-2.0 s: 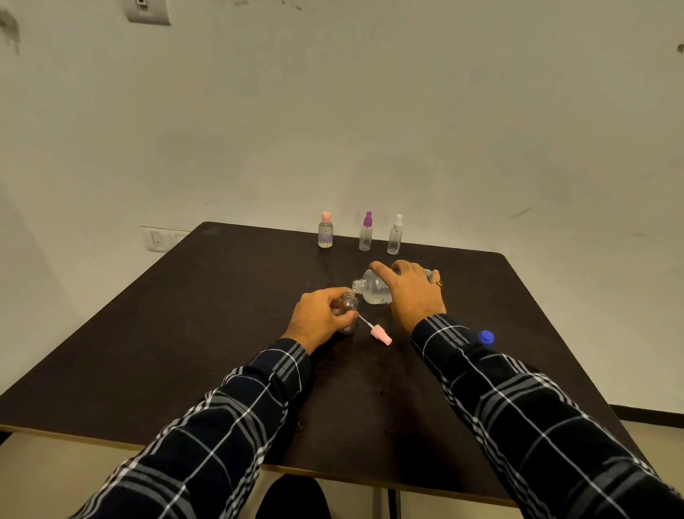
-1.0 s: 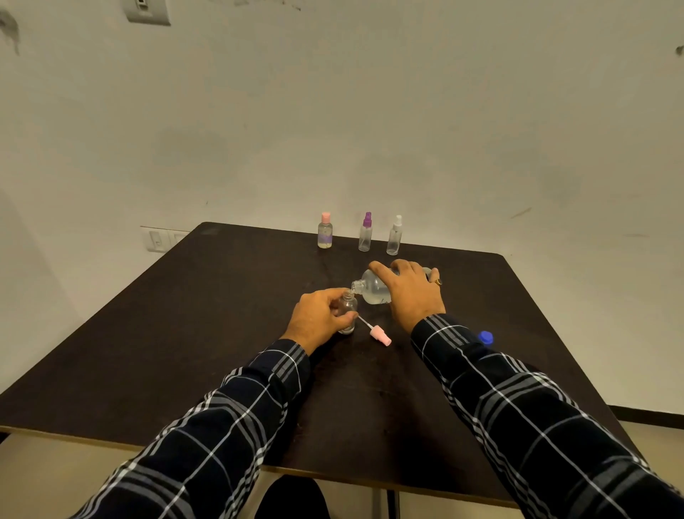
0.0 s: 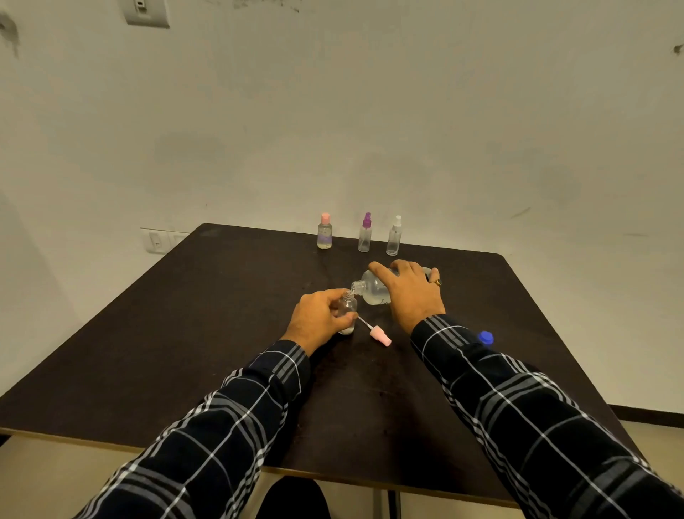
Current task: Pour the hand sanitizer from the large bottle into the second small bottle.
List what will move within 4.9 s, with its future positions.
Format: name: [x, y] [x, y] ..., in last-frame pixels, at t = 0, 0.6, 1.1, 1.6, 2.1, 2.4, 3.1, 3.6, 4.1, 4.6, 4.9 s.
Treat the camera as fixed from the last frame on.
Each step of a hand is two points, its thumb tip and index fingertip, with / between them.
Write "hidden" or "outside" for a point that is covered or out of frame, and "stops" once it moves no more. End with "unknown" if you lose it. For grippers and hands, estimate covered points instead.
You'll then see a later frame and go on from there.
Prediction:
right hand: [388, 300]/[372, 260] [390, 298]/[373, 259] [389, 300]/[372, 259] [389, 299]/[373, 260] [389, 299]/[373, 259] [390, 299]/[373, 259] [391, 299]/[373, 259] [390, 297]/[372, 258] [389, 299]/[372, 258] [391, 299]/[372, 259] [378, 312]/[380, 268]

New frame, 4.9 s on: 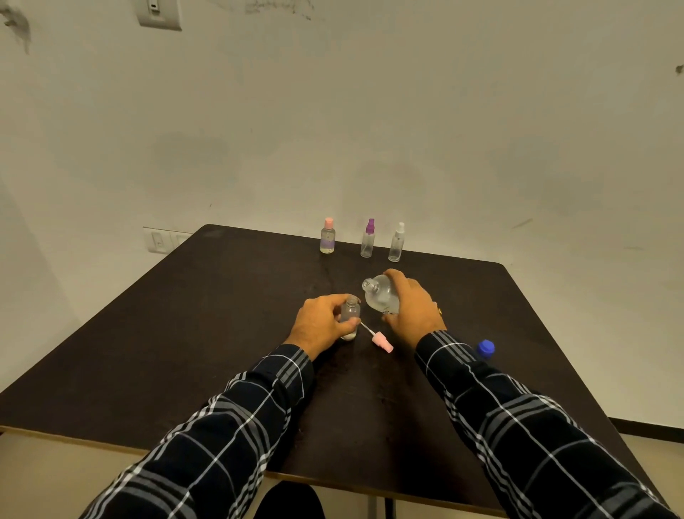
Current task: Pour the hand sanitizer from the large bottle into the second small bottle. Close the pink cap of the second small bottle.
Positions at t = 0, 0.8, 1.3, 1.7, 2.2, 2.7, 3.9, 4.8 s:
large clear bottle with blue label: [389, 297] [418, 296] stops
pink spray cap with tube: [383, 341] [383, 341] [383, 337] [395, 304] [397, 285] [394, 279] [362, 288] [352, 297]
right hand: [381, 318]/[384, 275] [413, 294]/[439, 287] [386, 336]/[391, 334] [403, 327]/[405, 300] [402, 312]/[403, 276] [399, 278]/[398, 273] [364, 283]/[365, 276] [361, 291]/[348, 286]

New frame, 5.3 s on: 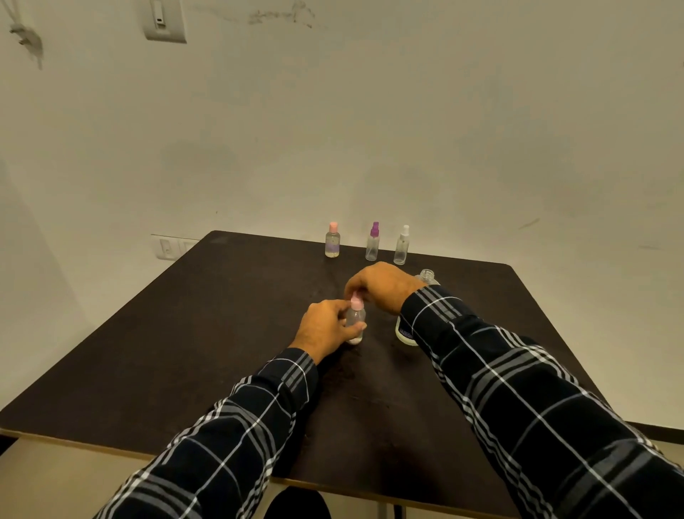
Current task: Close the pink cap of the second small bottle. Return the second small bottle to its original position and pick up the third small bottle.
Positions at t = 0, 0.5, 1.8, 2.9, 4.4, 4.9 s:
small clear bottle (pink sprayer): [356, 324] [355, 325] [354, 326] [358, 250] hidden [354, 247]
pink spray cap with tube: [357, 302] [356, 298] [357, 301] [355, 232] hidden [356, 228]
left hand: [362, 326]/[355, 315] [361, 325]/[354, 315] [359, 324]/[358, 318] [364, 248]/[353, 248] [375, 230]/[372, 212] [376, 238]/[377, 220]
right hand: [362, 295]/[349, 294] [349, 293]/[362, 290] [353, 306]/[357, 303] [406, 323]/[424, 309] [406, 308]/[429, 297] [405, 308]/[428, 297]

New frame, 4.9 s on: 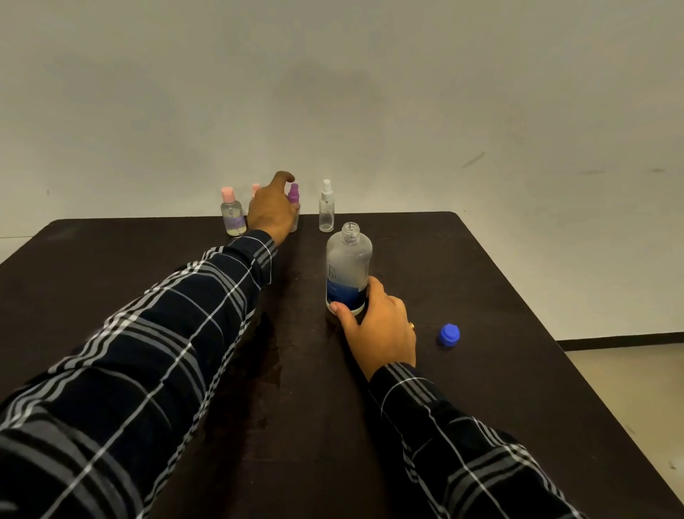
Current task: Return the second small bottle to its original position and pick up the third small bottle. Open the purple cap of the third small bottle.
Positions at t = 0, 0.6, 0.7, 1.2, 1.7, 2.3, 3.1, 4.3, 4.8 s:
small clear bottle (purple sprayer): [294, 217] [263, 317] [264, 328] [258, 359] [261, 362] [260, 361] [262, 360] [259, 345] [260, 347]
purple spray cap with tube: [294, 193] [264, 277] [262, 287] [254, 322] [249, 322] [249, 320] [248, 320] [310, 350] [325, 367]
left hand: [291, 203]/[289, 178] [275, 293]/[261, 253] [274, 306]/[259, 262] [268, 347]/[261, 328] [259, 360]/[261, 338] [262, 357]/[263, 334] [260, 360]/[260, 340] [266, 360]/[261, 334] [268, 360]/[265, 343]
right hand: [335, 300]/[363, 277] [334, 317]/[357, 296] [335, 325]/[359, 300] [343, 347]/[363, 338] [236, 329]/[260, 324] [252, 333]/[256, 319] [239, 335]/[256, 317] [301, 348]/[306, 336] [341, 326]/[358, 337]

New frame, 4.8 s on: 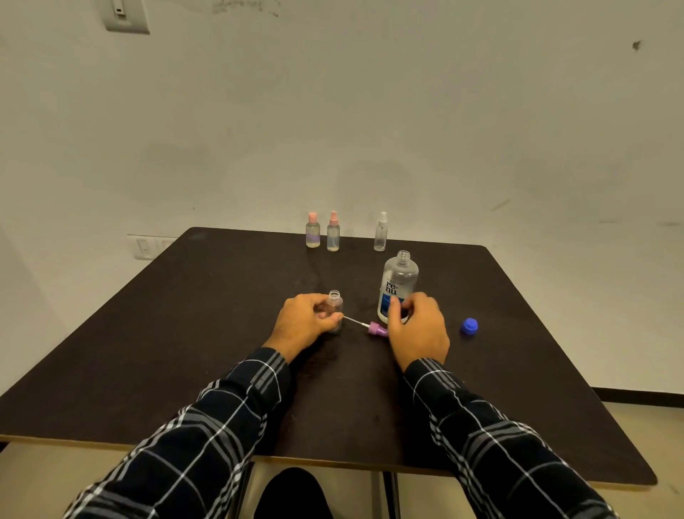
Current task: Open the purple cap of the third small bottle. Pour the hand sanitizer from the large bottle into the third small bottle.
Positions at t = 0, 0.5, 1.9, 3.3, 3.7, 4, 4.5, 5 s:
large clear bottle with blue label: [398, 288] [395, 287] [369, 285] [373, 277] stops
right hand: [392, 297]/[402, 307] [382, 294]/[407, 263] [368, 300]/[357, 264] [376, 294]/[357, 259] stops

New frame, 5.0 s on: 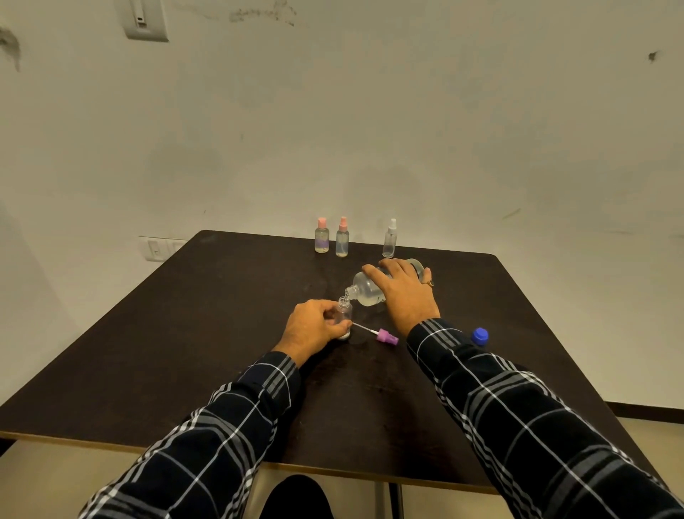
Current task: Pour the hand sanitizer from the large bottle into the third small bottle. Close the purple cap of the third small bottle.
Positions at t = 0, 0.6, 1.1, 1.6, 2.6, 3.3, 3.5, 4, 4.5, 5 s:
large clear bottle with blue label: [385, 282] [385, 282] [385, 281] [385, 281] [384, 282] [384, 294] [388, 289] [408, 296] stops
purple spray cap with tube: [387, 337] [387, 337] [387, 337] [387, 337] [387, 337] [387, 337] [387, 337] [387, 337] [382, 336] [392, 304]
right hand: [386, 301]/[366, 264] [388, 300]/[367, 264] [387, 300]/[366, 264] [386, 300]/[366, 263] [386, 301]/[366, 263] [385, 310]/[372, 274] [380, 306]/[384, 266] [392, 302]/[420, 283] [378, 339]/[389, 330] [397, 308]/[396, 298]

